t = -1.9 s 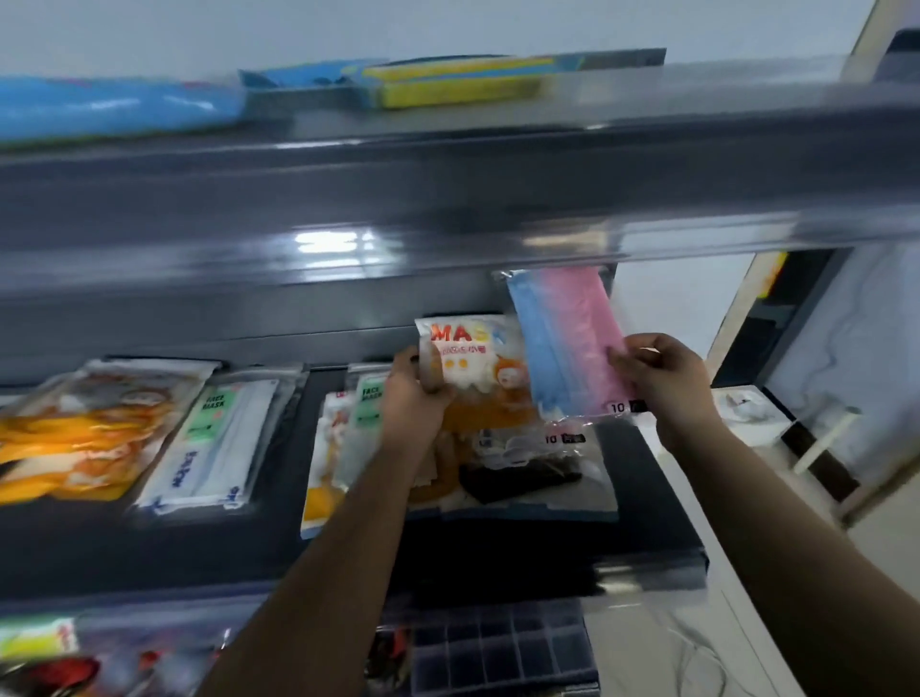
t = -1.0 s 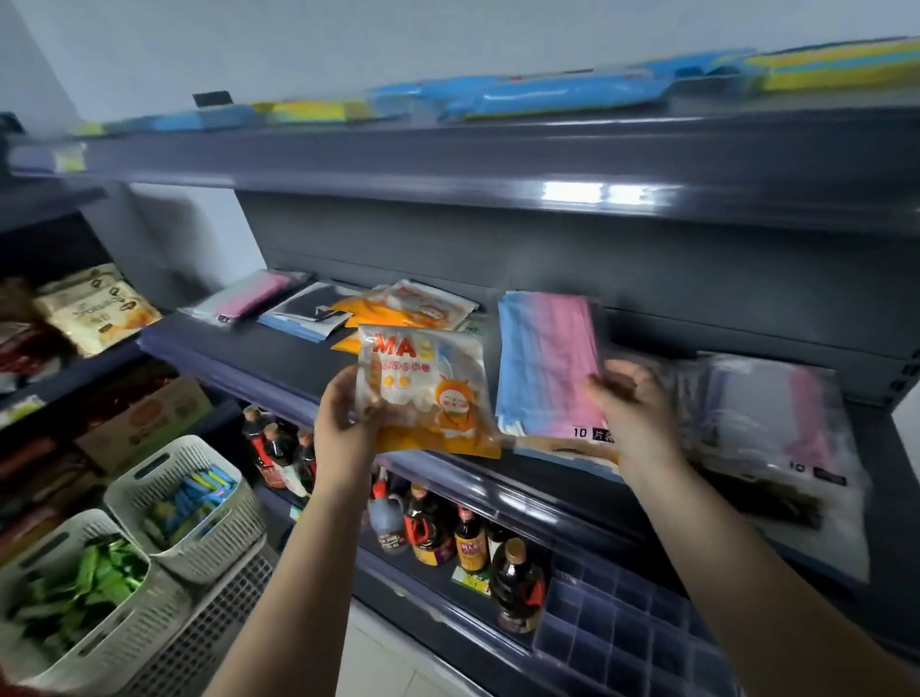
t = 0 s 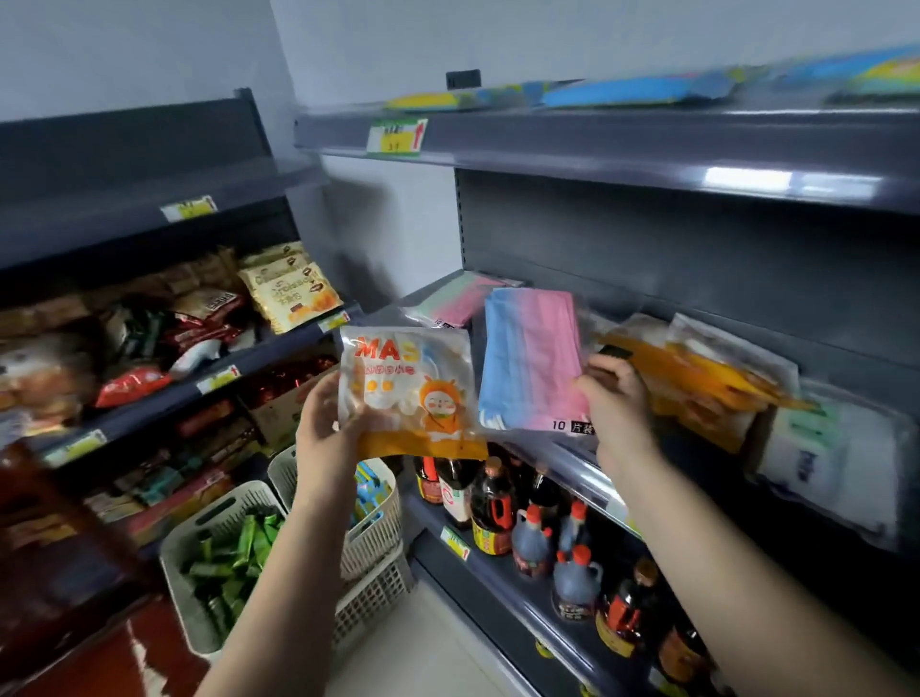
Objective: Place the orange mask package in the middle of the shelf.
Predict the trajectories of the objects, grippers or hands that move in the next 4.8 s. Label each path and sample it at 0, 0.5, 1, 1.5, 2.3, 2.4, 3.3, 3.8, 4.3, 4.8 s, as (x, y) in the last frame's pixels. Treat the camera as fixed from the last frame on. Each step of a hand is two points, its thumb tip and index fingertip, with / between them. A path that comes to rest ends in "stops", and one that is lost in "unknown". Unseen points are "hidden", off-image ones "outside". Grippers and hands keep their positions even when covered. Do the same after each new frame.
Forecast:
orange mask package: (411, 391) (368, 320) (363, 289) (408, 281) (649, 317) (672, 319) (696, 350) stops
pink and blue mask package: (533, 359) (483, 310) (486, 296) stops
left hand: (370, 407)/(351, 372) (338, 330)/(316, 309) (331, 296)/(317, 275) (368, 282)/(368, 262) (589, 322)/(597, 289) (611, 323)/(616, 292) (862, 428)/(892, 384) outside outside outside
right hand: (575, 375)/(584, 353) (511, 315)/(517, 299) (496, 303)/(497, 288) (450, 280)/(474, 278) (665, 340)/(722, 305) (689, 342)/(746, 308) outside outside outside outside

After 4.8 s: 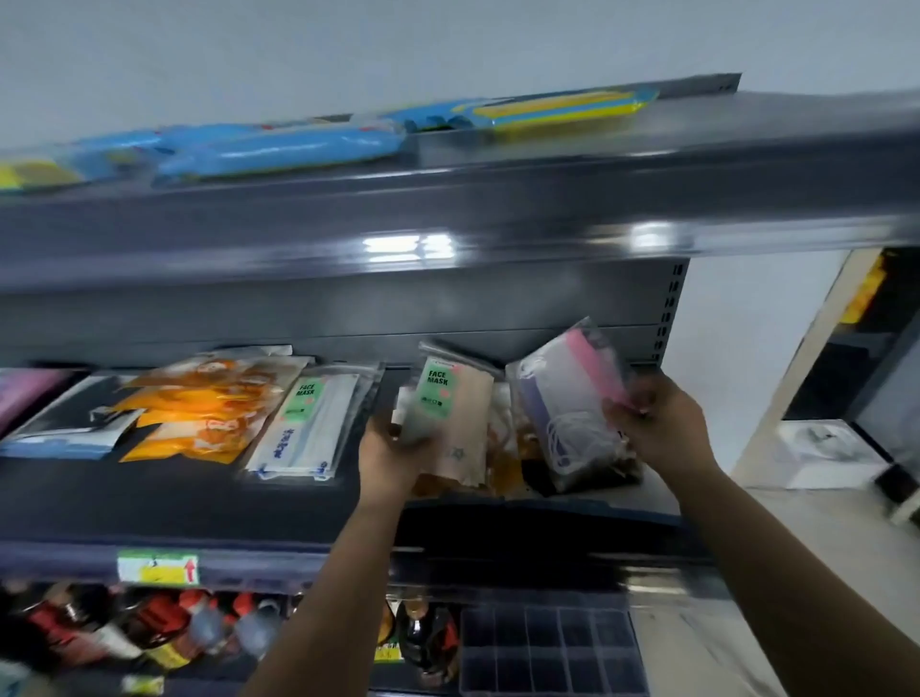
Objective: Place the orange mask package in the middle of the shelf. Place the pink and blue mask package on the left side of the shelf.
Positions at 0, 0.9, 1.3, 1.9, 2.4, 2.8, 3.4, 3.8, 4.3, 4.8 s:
beige face mask package with green label: (450, 417) (313, 421) (323, 428) (324, 411) stops
white, purple and pink mask package: (572, 402) (419, 385) (376, 387) (310, 396) (53, 437) outside outside outside stops
left hand: (440, 437)/(406, 417) (287, 438)/(254, 422) (303, 475)/(305, 427) (225, 428)/(254, 431) outside outside outside outside outside (127, 437)/(147, 387)
right hand: (606, 405)/(623, 403) (447, 402)/(461, 400) (385, 399)/(401, 400) (319, 418)/(333, 417) (53, 502)/(71, 464) outside outside outside outside (153, 452)/(196, 414)

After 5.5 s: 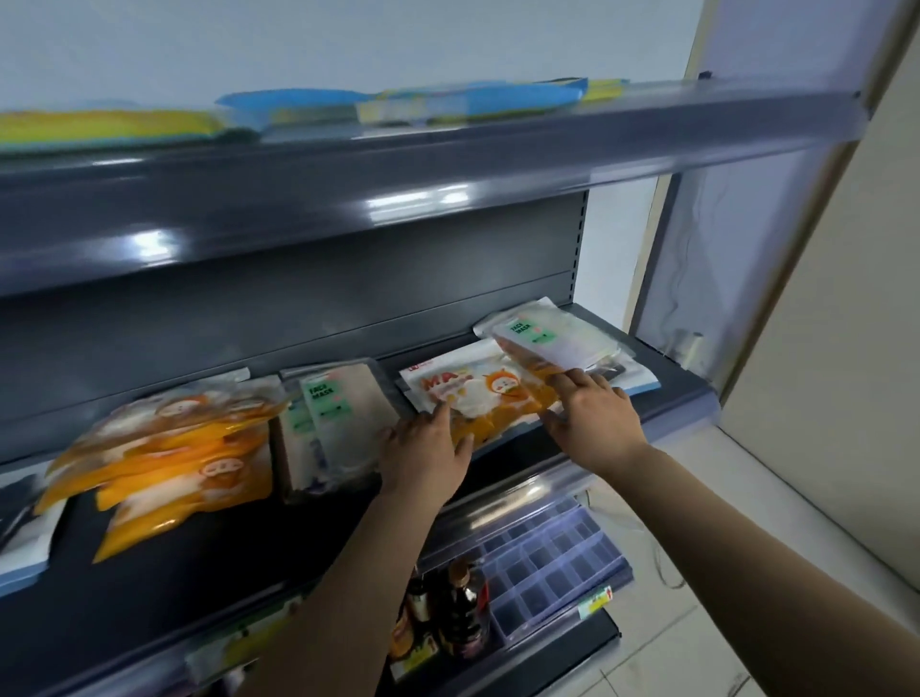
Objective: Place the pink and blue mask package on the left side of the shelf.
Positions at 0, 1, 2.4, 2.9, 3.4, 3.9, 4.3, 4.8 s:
orange mask package: (477, 391) (503, 378) outside (36, 507) (121, 403) (161, 417) (133, 424) (133, 424)
pastel face mask package with green label: (553, 338) (567, 323) (242, 521) (252, 395) (314, 360) (350, 381) (338, 413) (351, 413)
left hand: (468, 427)/(445, 396) (503, 391)/(445, 376) outside outside (67, 427)/(2, 419) (80, 410)/(44, 422) (237, 453)/(226, 431) (431, 445)/(420, 410)
right hand: (539, 408)/(545, 372) (592, 324)/(593, 309) (321, 552)/(313, 507) (304, 431)/(306, 388) (356, 384)/(356, 361) (389, 393)/(392, 377) (364, 451)/(377, 399) (508, 428)/(508, 393)

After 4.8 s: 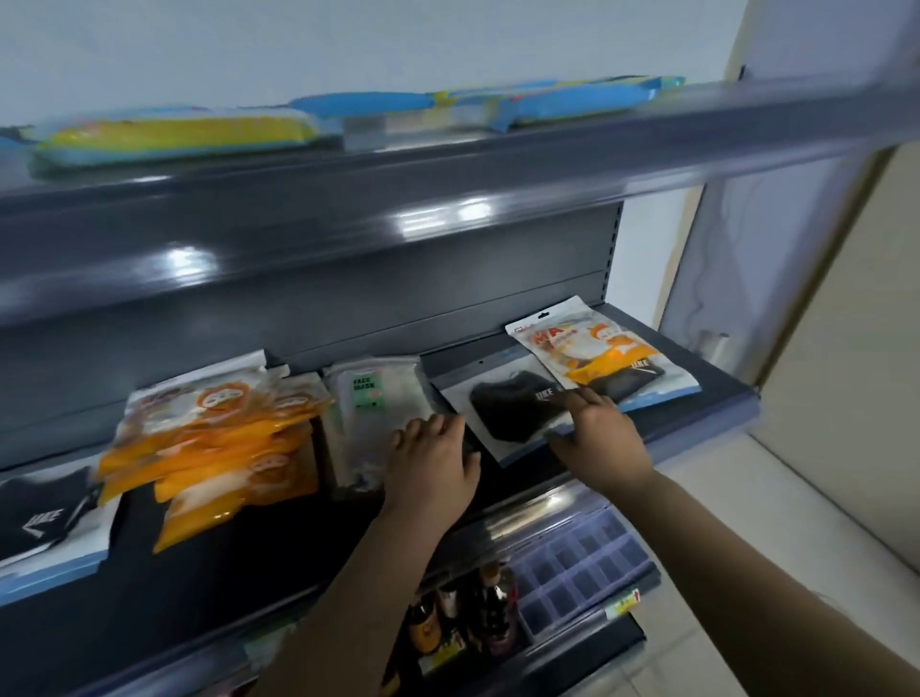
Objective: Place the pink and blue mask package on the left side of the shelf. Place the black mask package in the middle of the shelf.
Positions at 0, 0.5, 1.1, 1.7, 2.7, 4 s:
black mask package: (506, 405) (506, 405) (524, 398) (456, 381) outside outside
orange mask package: (579, 342) (579, 338) (588, 333) (521, 318) (266, 398) (248, 387)
left hand: (476, 445)/(463, 409) (529, 411)/(491, 393) (523, 409)/(461, 392) (438, 411)/(393, 389) outside outside
right hand: (551, 428)/(550, 393) (614, 357)/(612, 334) (608, 355)/(612, 339) (563, 346)/(556, 316) (286, 438)/(308, 396) outside

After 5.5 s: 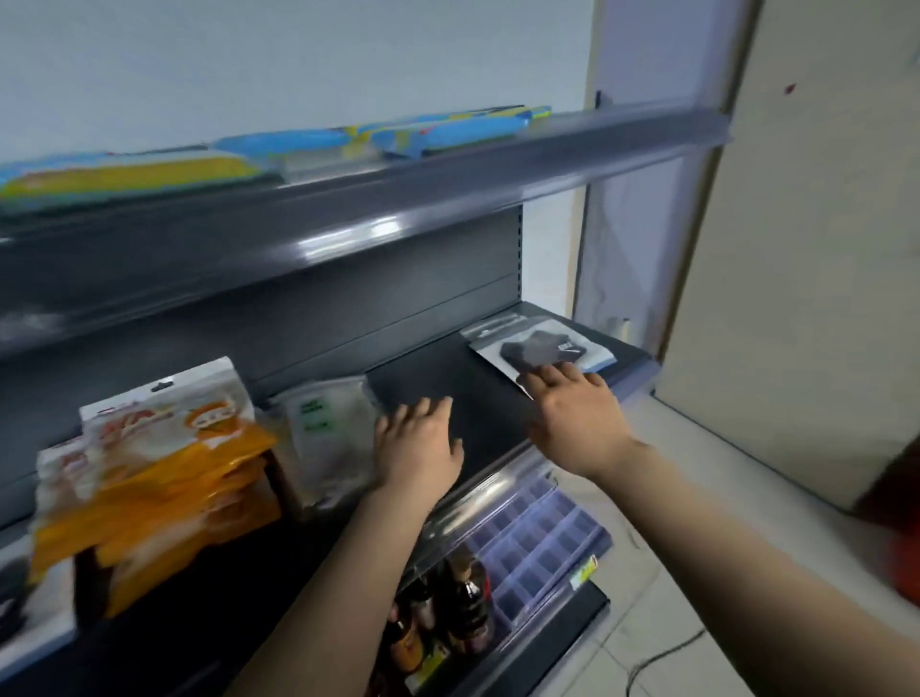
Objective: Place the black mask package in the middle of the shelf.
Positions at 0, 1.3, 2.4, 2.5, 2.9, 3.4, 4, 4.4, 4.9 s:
black mask package: (539, 349) (560, 293) (489, 327) (475, 332) (419, 348) (390, 361) (245, 462) outside outside
white face mask package with green label: hidden (521, 364) (436, 386) (418, 395) (328, 403) (309, 434) (357, 416) stops
left hand: (459, 430)/(448, 385) (515, 353)/(496, 344) (468, 388)/(421, 380) (447, 392)/(397, 390) (348, 405)/(304, 403) (363, 434)/(329, 423) (122, 604)/(192, 553) outside outside
right hand: (522, 414)/(519, 374) (589, 294)/(595, 287) (537, 319)/(533, 312) (522, 323)/(522, 314) (463, 340)/(464, 334) (434, 355)/(440, 347) (323, 434)/(312, 420) (66, 684)/(104, 555) outside

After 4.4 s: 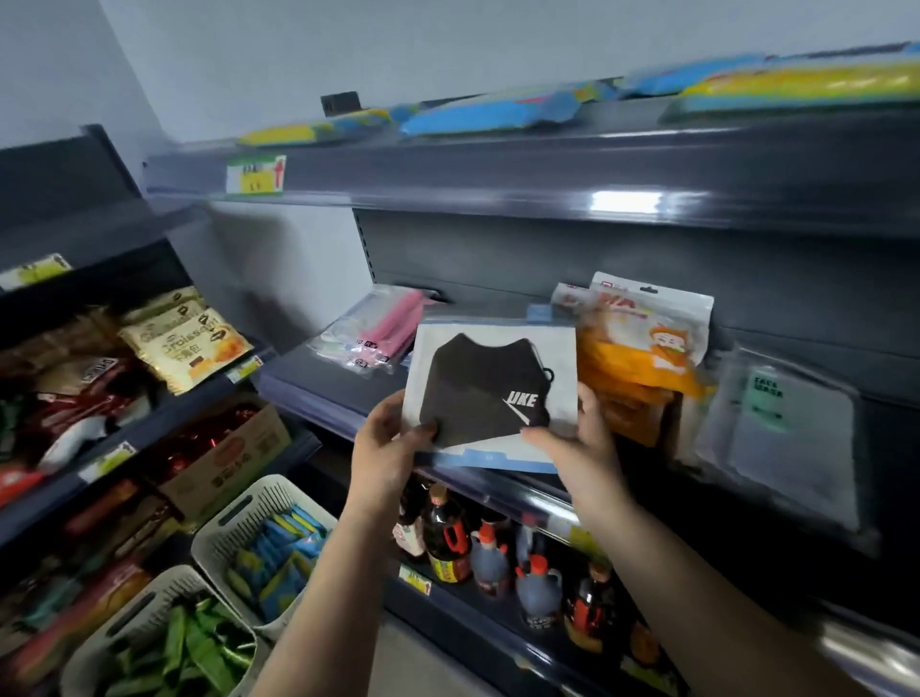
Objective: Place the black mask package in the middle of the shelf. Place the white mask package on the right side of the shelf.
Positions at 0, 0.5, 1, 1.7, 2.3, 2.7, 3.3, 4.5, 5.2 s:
black mask package: (489, 388) (432, 361) (456, 355) (463, 353) stops
white face mask package with green label: (793, 438) (793, 438) (793, 438) (793, 438) (779, 427) (774, 426) (850, 463) outside outside
left hand: (430, 436)/(426, 396) (386, 381)/(370, 356) (432, 390)/(438, 360) (517, 406)/(528, 379) (729, 469)/(709, 437) (799, 458)/(733, 425) (806, 489)/(791, 457) outside outside
right hand: (510, 426)/(557, 377) (428, 410)/(475, 363) (444, 398)/(468, 360) (552, 431)/(565, 408) (812, 489)/(819, 470) (834, 468)/(864, 453) (901, 521)/(908, 502) outside outside

